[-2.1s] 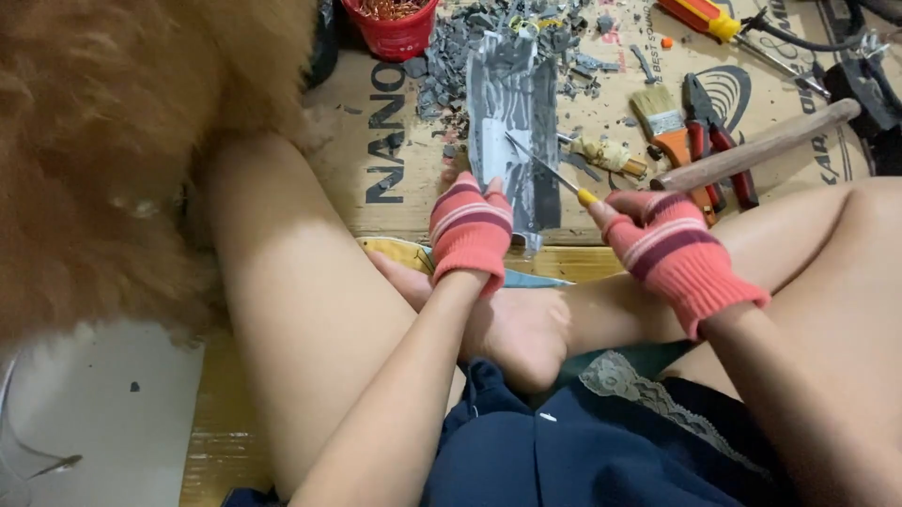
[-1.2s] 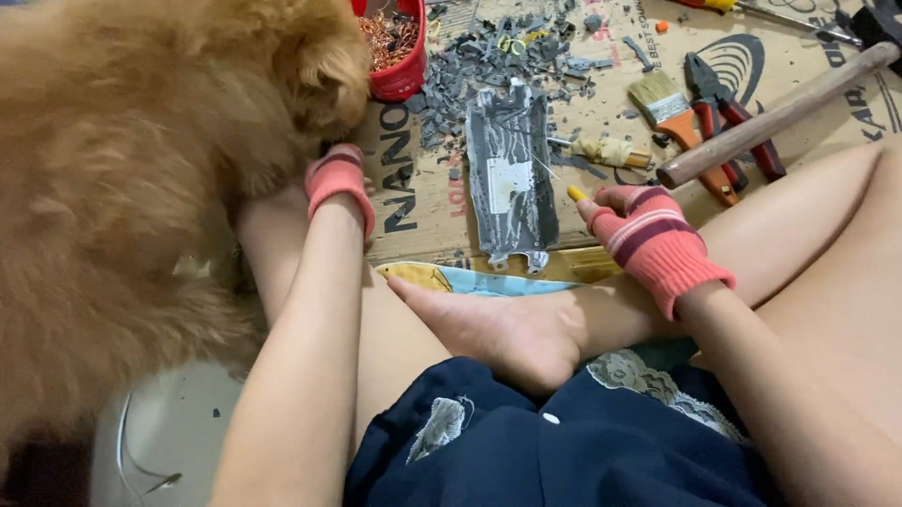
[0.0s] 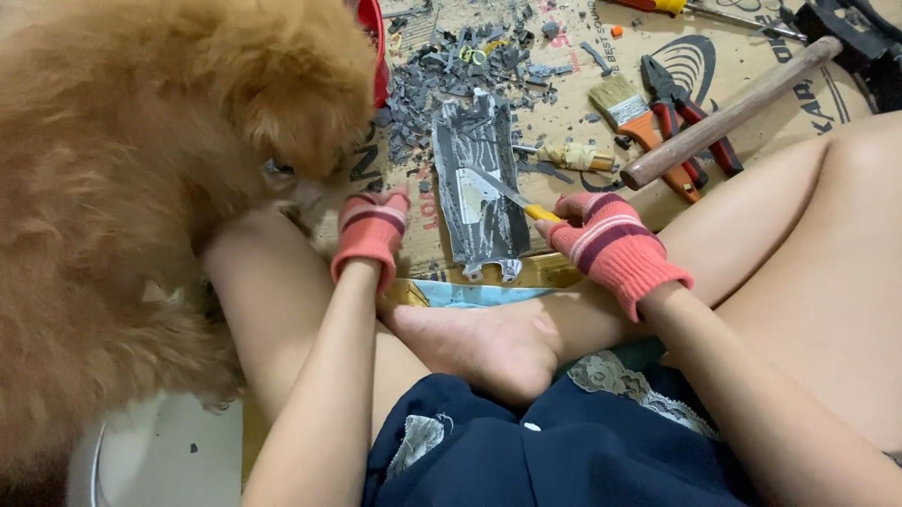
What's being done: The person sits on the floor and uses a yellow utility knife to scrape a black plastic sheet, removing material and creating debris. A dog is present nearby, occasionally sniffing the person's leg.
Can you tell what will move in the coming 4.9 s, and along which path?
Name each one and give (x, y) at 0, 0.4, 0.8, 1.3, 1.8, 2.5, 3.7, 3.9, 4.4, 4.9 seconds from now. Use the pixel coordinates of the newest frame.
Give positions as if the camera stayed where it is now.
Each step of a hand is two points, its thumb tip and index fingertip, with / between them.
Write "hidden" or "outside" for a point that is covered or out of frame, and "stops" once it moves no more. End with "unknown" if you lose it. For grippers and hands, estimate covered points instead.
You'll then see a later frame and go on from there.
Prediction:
yellow-handled knife: (523, 204) (524, 231) (513, 231) (497, 238) (494, 235) (502, 227) (470, 209) (458, 192) (490, 225) (476, 219)
dark grey tray-shaped casing: (478, 183) (470, 185) (465, 183) (454, 185) (453, 181) (449, 186) (442, 172) (439, 173) (429, 176) (437, 181)
left hand: (405, 207)/(393, 201) (461, 205)/(437, 219) (462, 202)/(441, 219) (457, 197)/(440, 215) (457, 191)/(443, 210) (456, 188)/(447, 207) (454, 179)/(450, 199) (453, 182)/(451, 202) (441, 188)/(442, 209) (449, 186)/(451, 206)
right hand: (542, 224)/(550, 222) (547, 248)/(534, 227) (540, 252)/(526, 236) (517, 258)/(510, 245) (507, 253)/(497, 243) (523, 248)/(509, 235) (496, 239)/(490, 225) (477, 220)/(473, 202) (495, 237)/(501, 220) (485, 235)/(488, 227)

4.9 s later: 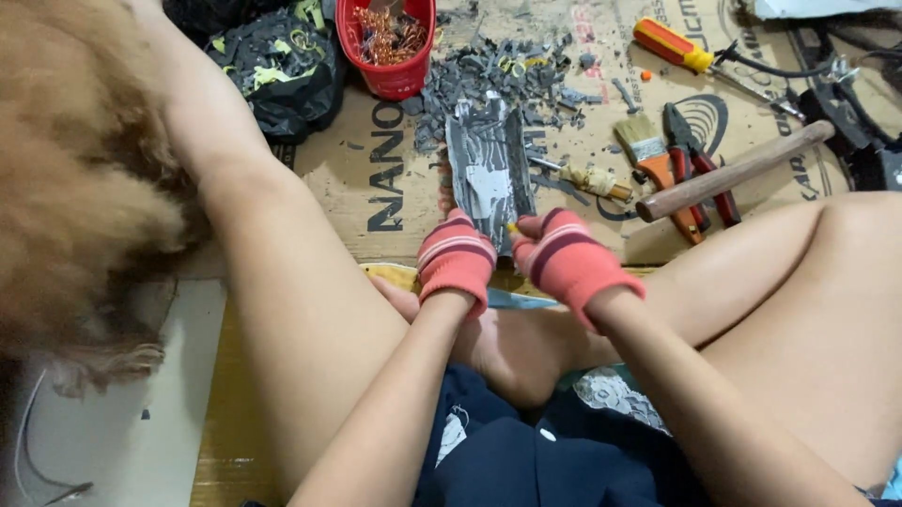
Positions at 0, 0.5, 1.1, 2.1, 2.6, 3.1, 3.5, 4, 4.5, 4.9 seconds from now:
yellow-handled knife: (507, 224) (493, 181) (495, 158) (487, 189) (494, 142) (603, 178) (604, 171) (603, 174) (590, 177) (596, 176)
dark grey tray-shaped casing: (489, 177) (479, 175) (477, 178) (469, 167) (470, 178) (486, 173) (498, 173) (499, 171) (504, 170) (508, 169)
left hand: (491, 187)/(486, 207) (480, 186)/(478, 207) (481, 186)/(483, 208) (478, 181)/(485, 203) (469, 182)/(479, 202) (481, 191)/(488, 212) (495, 190)/(500, 213) (495, 186)/(503, 207) (507, 182)/(517, 203) (496, 183)/(507, 204)
right hand: (516, 240)/(516, 233) (501, 192)/(505, 186) (506, 184)/(506, 176) (511, 209)/(511, 207) (512, 155)/(526, 158) (599, 221)/(589, 212) (598, 207)/(592, 211) (591, 208)/(598, 212) (582, 215)/(587, 213) (585, 214)/(588, 213)

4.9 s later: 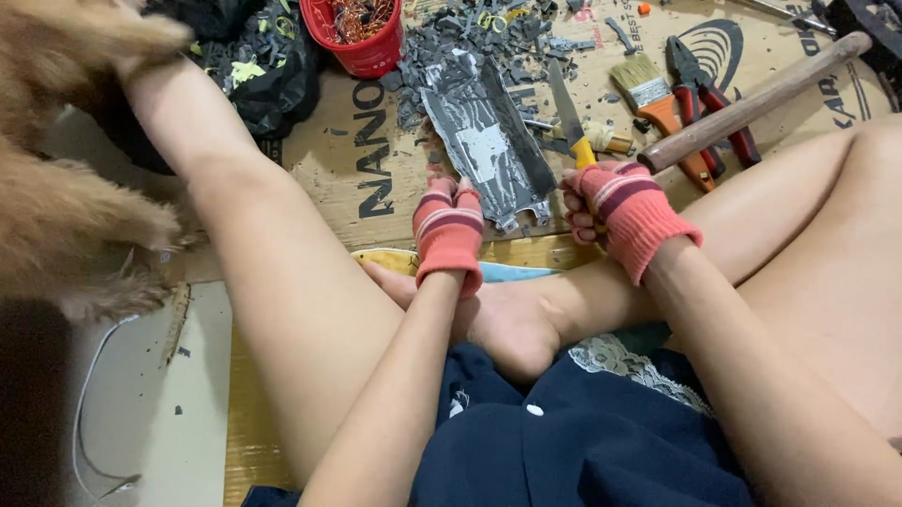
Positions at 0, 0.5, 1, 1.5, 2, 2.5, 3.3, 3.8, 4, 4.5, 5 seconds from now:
yellow-handled knife: (578, 141) (526, 181) (509, 187) (509, 163) (507, 166) (479, 134) (481, 128) (570, 139) (634, 126) (647, 124) (633, 148)
dark grey tray-shaped casing: (485, 142) (477, 145) (469, 139) (466, 144) (466, 148) (463, 144) (457, 148) (460, 128) (447, 81) (528, 71) (481, 104)
left hand: (474, 159)/(488, 180) (474, 154)/(490, 176) (468, 153)/(485, 172) (461, 153)/(480, 170) (456, 156)/(476, 173) (452, 157)/(471, 172) (444, 164)/(464, 179) (440, 148)/(459, 164) (434, 137)/(463, 142) (522, 122)/(529, 143) (472, 169)/(464, 151)
right hand: (570, 183)/(572, 182) (548, 206)/(545, 191) (534, 181)/(522, 188) (540, 202)/(515, 177) (532, 206)/(519, 191) (500, 180)/(496, 159) (490, 160)/(487, 150) (582, 151)/(571, 149) (631, 141)/(617, 143) (637, 137)/(629, 137) (632, 149)/(621, 147)

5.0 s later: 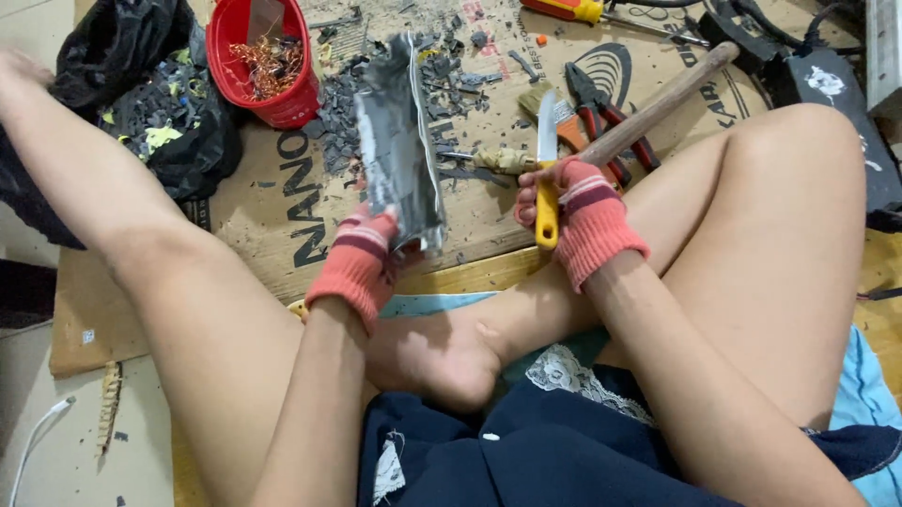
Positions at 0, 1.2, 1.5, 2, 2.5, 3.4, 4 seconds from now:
yellow-handled knife: (547, 166) (526, 204) (519, 201) (523, 212) (510, 239) (504, 168) (448, 190)
dark grey tray-shaped casing: (399, 144) (434, 161) (422, 181) (414, 204) (397, 258) (395, 180) (404, 193)
left hand: (398, 205)/(392, 188) (368, 194)/(367, 217) (285, 163)/(298, 183) (298, 170)/(304, 204) (380, 250)/(381, 208) (374, 180)/(385, 203) (367, 192)/(395, 209)
right hand: (545, 167)/(537, 166) (496, 183)/(507, 167) (489, 187)/(502, 186) (522, 205)/(502, 186) (517, 236)/(477, 214) (499, 175)/(482, 163) (474, 192)/(479, 194)

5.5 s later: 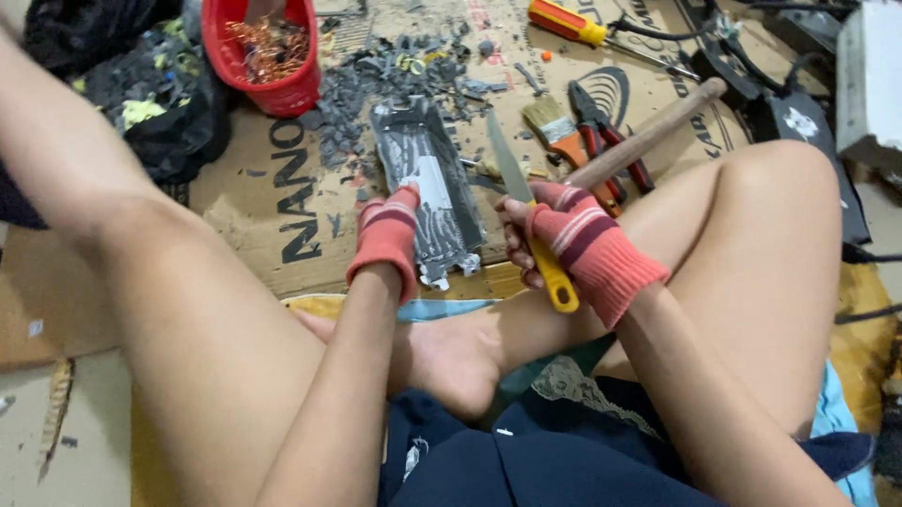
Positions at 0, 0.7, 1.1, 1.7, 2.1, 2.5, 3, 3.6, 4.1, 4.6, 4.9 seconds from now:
yellow-handled knife: (524, 208) (533, 227) (532, 229) (552, 190) (489, 162) (486, 195) (477, 209) (477, 203) (474, 228) (541, 267) (494, 265)
dark grey tray-shaped casing: (424, 189) (426, 188) (427, 185) (437, 174) (443, 183) (439, 180) (442, 180) (445, 183) (436, 188) (449, 182) (449, 184)
left hand: (411, 210)/(401, 225) (452, 224)/(402, 210) (437, 223)/(416, 203) (458, 210)/(403, 191) (456, 208)/(413, 195) (443, 200)/(412, 193) (428, 194)/(410, 194) (415, 189)/(406, 193) (404, 188)/(402, 196) (460, 246)/(411, 203) (456, 251)/(411, 199)
right hand: (512, 201)/(503, 193) (523, 215)/(513, 221) (520, 218)/(508, 227) (556, 170)/(539, 176) (487, 178)/(496, 173) (488, 206)/(513, 205) (486, 220)/(501, 223) (490, 212)/(506, 220) (490, 237)/(503, 238) (536, 286)/(519, 247) (534, 292)/(498, 273)

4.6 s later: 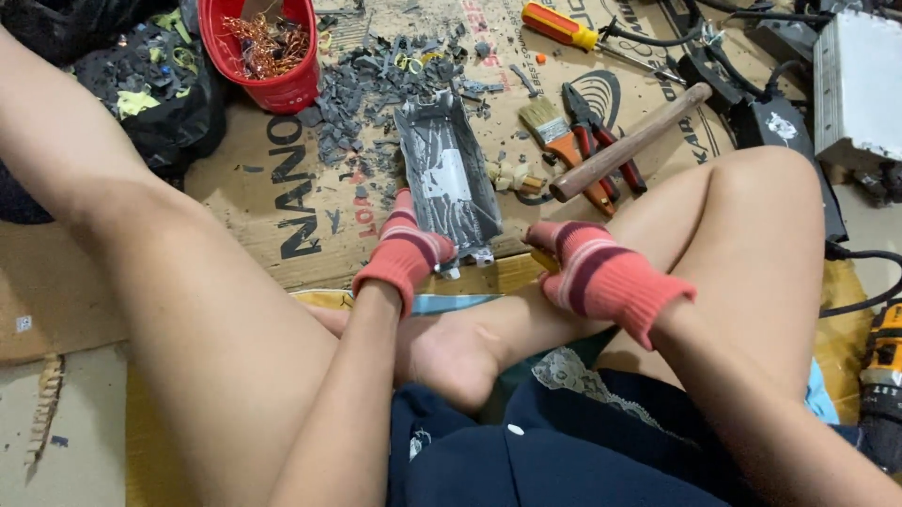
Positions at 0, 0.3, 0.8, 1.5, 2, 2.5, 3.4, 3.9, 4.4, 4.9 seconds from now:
yellow-handled knife: (540, 256) (493, 254) (499, 256) (528, 257) (517, 260) (506, 255) (499, 253) (494, 256) (486, 246) (513, 211)
dark grey tray-shaped casing: (445, 175) (446, 176) (439, 176) (456, 173) (458, 180) (453, 180) (467, 176) (464, 179) stops
left hand: (454, 238)/(406, 195) (450, 242)/(407, 190) (439, 234)/(409, 194) (485, 250)/(420, 207) (478, 248)/(435, 212) (489, 244)/(451, 219) (458, 216)/(461, 211) (473, 242)/(457, 226) (476, 246)/(455, 230) (481, 245)/(461, 231)
right hand: (536, 274)/(518, 237) (533, 281)/(496, 263) (518, 277)/(510, 265) (544, 272)/(528, 270) (542, 278)/(529, 278) (532, 277)/(515, 259) (527, 287)/(513, 258) (523, 261)/(514, 248) (520, 240)/(509, 217) (518, 243)/(502, 210)

